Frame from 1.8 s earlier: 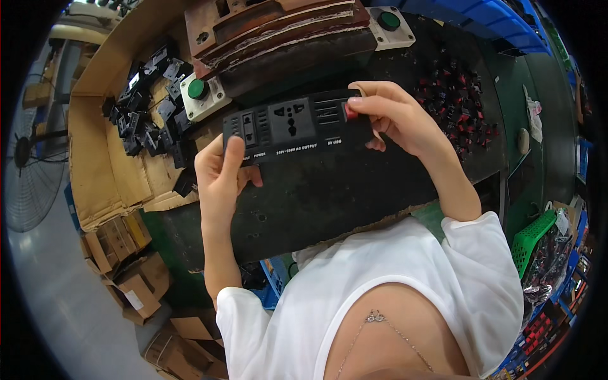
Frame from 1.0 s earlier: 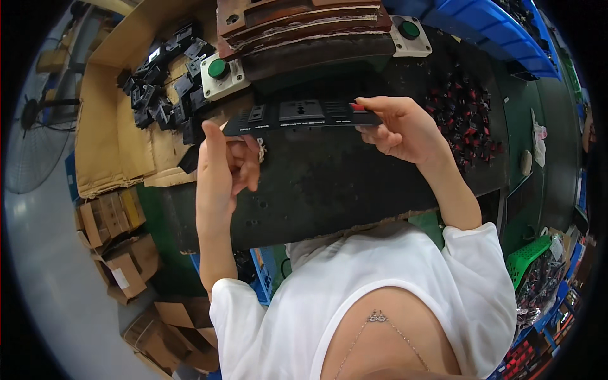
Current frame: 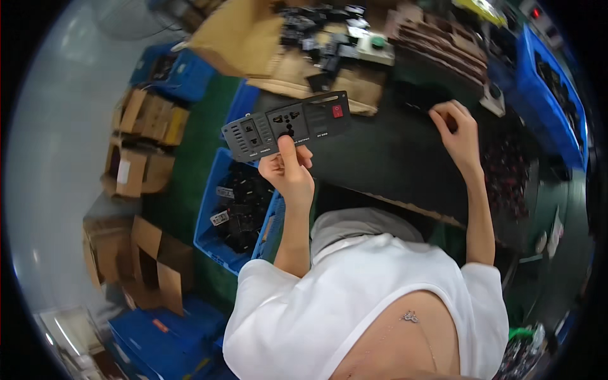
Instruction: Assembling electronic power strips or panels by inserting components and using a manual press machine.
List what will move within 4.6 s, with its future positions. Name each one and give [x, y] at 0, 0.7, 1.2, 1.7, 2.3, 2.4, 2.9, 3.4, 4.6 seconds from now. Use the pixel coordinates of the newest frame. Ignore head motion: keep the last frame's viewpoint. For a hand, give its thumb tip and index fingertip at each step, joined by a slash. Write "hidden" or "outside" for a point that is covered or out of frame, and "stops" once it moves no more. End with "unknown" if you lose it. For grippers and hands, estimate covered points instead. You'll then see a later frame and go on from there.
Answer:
black slotted power panel faceplate: [423, 96] [425, 103] [429, 104] [426, 85] [429, 28] [440, 33] stops
large square black socket module: [319, 83] [319, 83] [319, 83] [289, 74] [286, 56] [317, 37] [436, 17] [440, 24] hidden
left hand: [281, 138]/[296, 146] [190, 186]/[199, 173] [286, 96]/[275, 80] [282, 87]/[276, 78] [277, 67]/[272, 50] [304, 47]/[304, 33] [419, 22]/[424, 1] [423, 29]/[431, 15] [423, 37]/[434, 25]
right hand: [433, 113]/[436, 112] [434, 116]/[434, 106] [439, 111]/[440, 102] [455, 111]/[444, 87] [445, 44]/[446, 35] [456, 48]/[456, 37] [568, 105]/[568, 100] [575, 120]/[576, 112] [551, 121]/[553, 79]

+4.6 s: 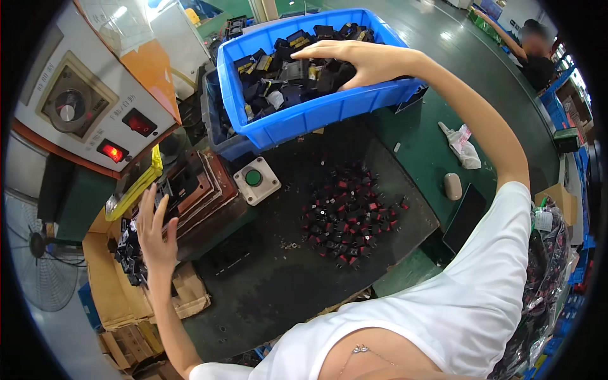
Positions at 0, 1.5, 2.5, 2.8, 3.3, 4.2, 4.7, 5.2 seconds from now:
handful of small black socket parts: hidden [290, 88] [292, 92] [301, 91] [296, 88] [293, 89] [295, 58] [307, 31]
left hand: [171, 216]/[165, 196] [177, 259]/[174, 252] [179, 259]/[178, 252] [179, 256]/[179, 249] [174, 261]/[174, 253] [175, 261]/[175, 255] [177, 260]/[177, 253] [172, 268]/[170, 261]
right hand: [339, 96]/[294, 53] [315, 98]/[262, 90] [323, 98]/[274, 100] [321, 100]/[271, 102] [323, 100]/[276, 98] [322, 92]/[278, 92] [302, 75]/[274, 59] [303, 80]/[281, 49]

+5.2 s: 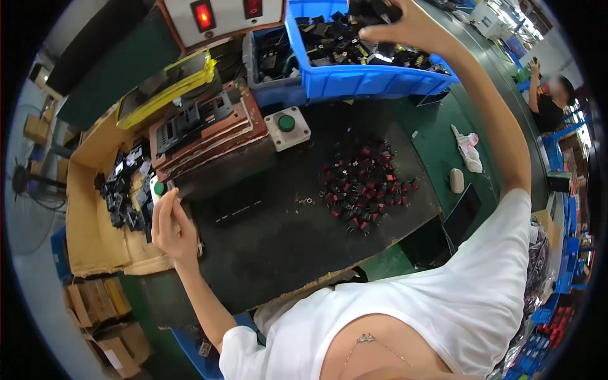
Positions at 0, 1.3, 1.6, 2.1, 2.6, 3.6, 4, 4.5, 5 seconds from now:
handful of small black socket parts: [374, 9] [253, 247] [241, 233] stops
handful of black parts with yellow labels: hidden hidden hidden hidden [346, 45] [343, 43] [343, 45] [354, 16] [302, 179]
left hand: [172, 199]/[172, 190] [209, 247]/[214, 222] [216, 243]/[208, 225] [270, 241]/[251, 218] [254, 242]/[236, 230] [236, 246]/[230, 239] [234, 247]/[230, 240] [231, 246]/[229, 239] [204, 264]/[197, 243]
right hand: [368, 42]/[354, 14] [263, 256]/[223, 233] [326, 74]/[318, 60] [368, 60]/[353, 28] [342, 65]/[334, 29] [346, 58]/[334, 36] [344, 58]/[335, 40] [339, 29]/[342, 17] [295, 186]/[275, 165]

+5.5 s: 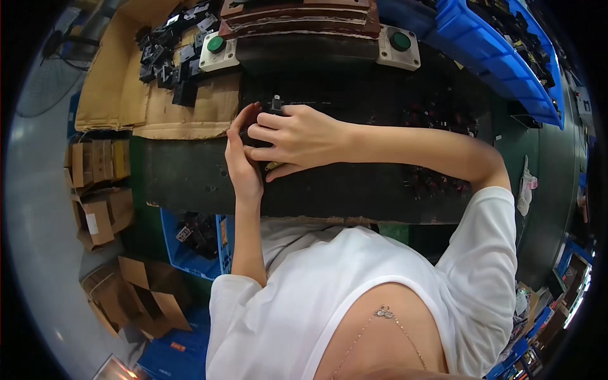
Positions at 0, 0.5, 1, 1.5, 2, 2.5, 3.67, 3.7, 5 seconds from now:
handful of black parts with yellow labels: [272, 157] [278, 164] [301, 146] stops
handful of small black socket parts: hidden hidden hidden [503, 33] [498, 27] hidden [310, 128] [310, 129] hidden
small rectangular black socket module: hidden hidden hidden hidden hidden [245, 185] [198, 148] [200, 147] outside
left hand: [224, 129]/[251, 106] [233, 127]/[253, 105] [242, 129]/[250, 108] [299, 204]/[296, 171] [292, 186]/[287, 170] [251, 186]/[231, 166] [211, 165]/[196, 130] [213, 162]/[196, 128] outside
right hand: [272, 175]/[253, 150] [283, 182]/[262, 157] [503, 26]/[506, 6] [491, 38]/[494, 17] [485, 29]/[487, 12] [508, 16]/[507, 13] [290, 148]/[296, 126] [291, 149]/[295, 124] [396, 134]/[403, 125]

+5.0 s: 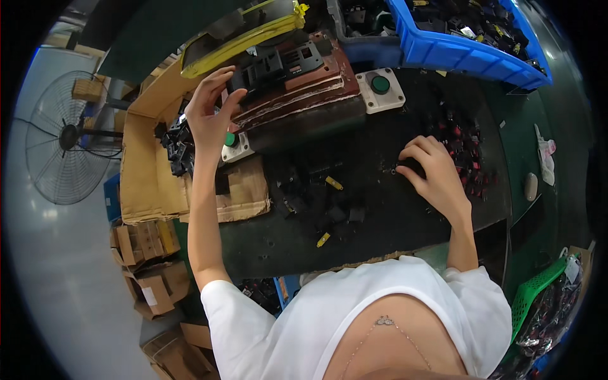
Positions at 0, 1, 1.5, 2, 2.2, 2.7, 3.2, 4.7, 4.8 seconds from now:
small rectangular black socket module: [236, 83] [244, 78] [245, 76] stops
red rocker switch: hidden [417, 163] [420, 153] [411, 151] [426, 141] [350, 61] [333, 42] hidden hidden
left hand: [241, 91]/[230, 74] [246, 83]/[239, 74] [235, 87]/[235, 74] [216, 142]/[212, 128] [237, 156]/[228, 143] [254, 163]/[236, 146] unknown
right hand: [407, 169]/[410, 159] [412, 171]/[425, 165] [418, 162]/[423, 150] [408, 164]/[414, 142] [418, 154]/[416, 133] [347, 74]/[330, 44] [330, 50]/[327, 41] [398, 93]/[408, 92] [398, 93]/[409, 92]

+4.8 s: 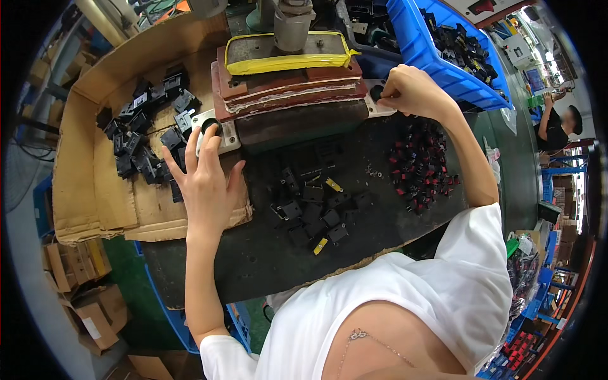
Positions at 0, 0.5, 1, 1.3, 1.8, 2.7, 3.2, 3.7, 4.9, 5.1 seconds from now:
black slotted power panel faceplate: [287, 55] [287, 55] [286, 55] [280, 53] [286, 181] [280, 140] [283, 153] [272, 159] [271, 144] [271, 176]
large square black socket module: [288, 49] [288, 49] hidden hidden hidden [258, 134] [259, 149] [265, 155] [270, 129] [266, 165]
small rectangular black socket module: [259, 54] [259, 54] [259, 56] hidden hidden hidden hidden hidden [233, 148] [242, 185]
red rocker switch: hidden [331, 45] hidden hidden hidden [315, 105] [308, 111] [310, 116] [311, 113] [302, 129]
left hand: [235, 164]/[218, 137] [199, 174]/[150, 171] [227, 177]/[191, 166] [228, 172]/[191, 143] [269, 186]/[262, 167] [243, 165]/[235, 143] [238, 166]/[232, 143] [241, 169]/[239, 150] [206, 192]/[226, 176] [261, 194]/[276, 195]
right hand: [385, 102]/[393, 103] [384, 95]/[391, 94] [289, 69]/[272, 43] [284, 77]/[261, 52] [282, 198]/[277, 178] [331, 150]/[330, 133] [330, 164]/[340, 145] [330, 154]/[343, 146] [337, 125]/[337, 143] [328, 143]/[332, 158]

